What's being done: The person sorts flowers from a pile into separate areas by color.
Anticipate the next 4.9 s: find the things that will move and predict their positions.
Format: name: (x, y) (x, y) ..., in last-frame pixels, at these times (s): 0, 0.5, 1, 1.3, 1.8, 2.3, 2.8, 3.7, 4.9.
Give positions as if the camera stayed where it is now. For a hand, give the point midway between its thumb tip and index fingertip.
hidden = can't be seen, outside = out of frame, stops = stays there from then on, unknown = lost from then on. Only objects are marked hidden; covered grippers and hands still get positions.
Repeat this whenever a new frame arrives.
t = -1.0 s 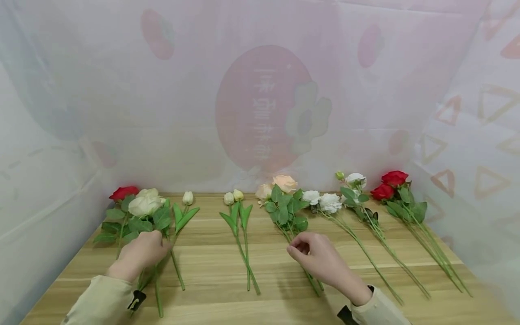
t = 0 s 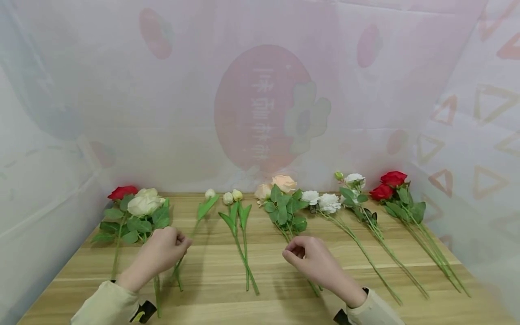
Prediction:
white tulip: (197, 222) (221, 202) (240, 215) (241, 217) (236, 219) (234, 221) (233, 223) stops
left hand: (178, 244) (211, 242) (229, 258) (225, 254) (221, 260) (218, 264) (219, 265) (215, 264) (171, 250)
right hand: (275, 253) (248, 241) (227, 239) (232, 231) (237, 229) (233, 230) (232, 235) (239, 233) (262, 259)

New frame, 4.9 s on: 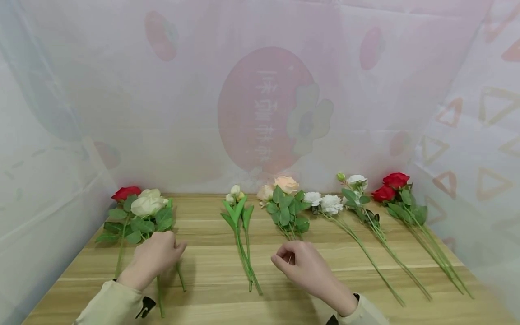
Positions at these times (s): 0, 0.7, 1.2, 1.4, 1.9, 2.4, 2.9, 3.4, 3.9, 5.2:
white tulip: (169, 228) (170, 231) (197, 227) (210, 220) (241, 221) (239, 219) (243, 214) (244, 222) (243, 225) (246, 228)
left hand: (174, 250) (166, 258) (180, 250) (198, 248) (232, 256) (231, 253) (215, 251) (213, 259) (213, 265) (211, 266)
right hand: (265, 260) (265, 262) (264, 263) (263, 262) (238, 247) (228, 239) (234, 224) (243, 228) (240, 244) (279, 244)

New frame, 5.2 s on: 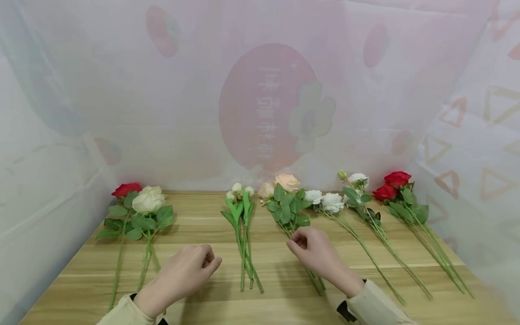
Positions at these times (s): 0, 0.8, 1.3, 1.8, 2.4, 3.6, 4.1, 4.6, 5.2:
cream rose with short stem: (149, 227) (149, 227) hidden hidden (169, 210) (212, 200) (212, 199) (211, 215) (213, 220)
left hand: (212, 264) (165, 244) unknown
right hand: (280, 243) (282, 253) (281, 254) (279, 258) (277, 260) (210, 265) (208, 242) (200, 244) (225, 236)

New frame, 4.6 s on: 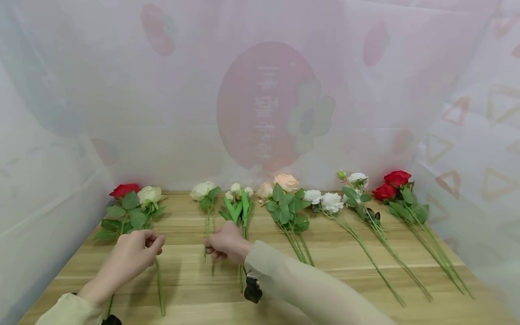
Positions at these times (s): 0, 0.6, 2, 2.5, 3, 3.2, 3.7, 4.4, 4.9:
cream rose with long stem: (149, 226) (149, 226) (153, 238) (193, 216) (212, 211) (212, 209) (207, 211) (199, 219) (194, 232)
left hand: (160, 243) (150, 246) (147, 255) (190, 235) (214, 236) (215, 234) (185, 219) (166, 231) (169, 232)
right hand: (198, 246) (223, 237) (275, 247) (253, 248) (215, 266) (212, 263) (204, 255) (199, 255) (192, 264)

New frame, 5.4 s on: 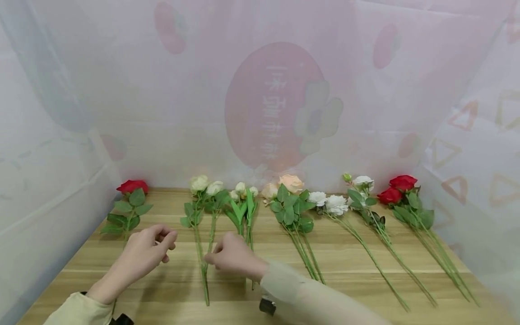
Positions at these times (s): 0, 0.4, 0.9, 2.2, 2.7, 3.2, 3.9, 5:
red rose: (128, 231) (128, 231) (128, 231) hidden hidden (152, 231) (215, 226) (294, 233)
left hand: (172, 233) (162, 229) (158, 234) unknown
right hand: (205, 262) (244, 243) (292, 247) (291, 251) (290, 253) (289, 254) (287, 253) (280, 247)

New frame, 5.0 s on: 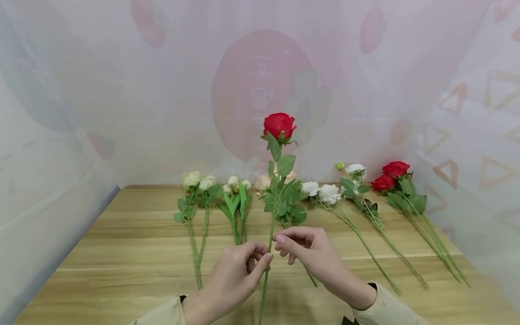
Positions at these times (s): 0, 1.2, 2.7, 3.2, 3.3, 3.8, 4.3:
red rose: (272, 221) (324, 211) (429, 208) (426, 210) (425, 210) (422, 212) (419, 200)
left hand: (266, 257) (238, 242) (210, 245) (211, 247) (210, 247) (208, 249) (203, 246)
right hand: (268, 237) (310, 224) (420, 214) unknown

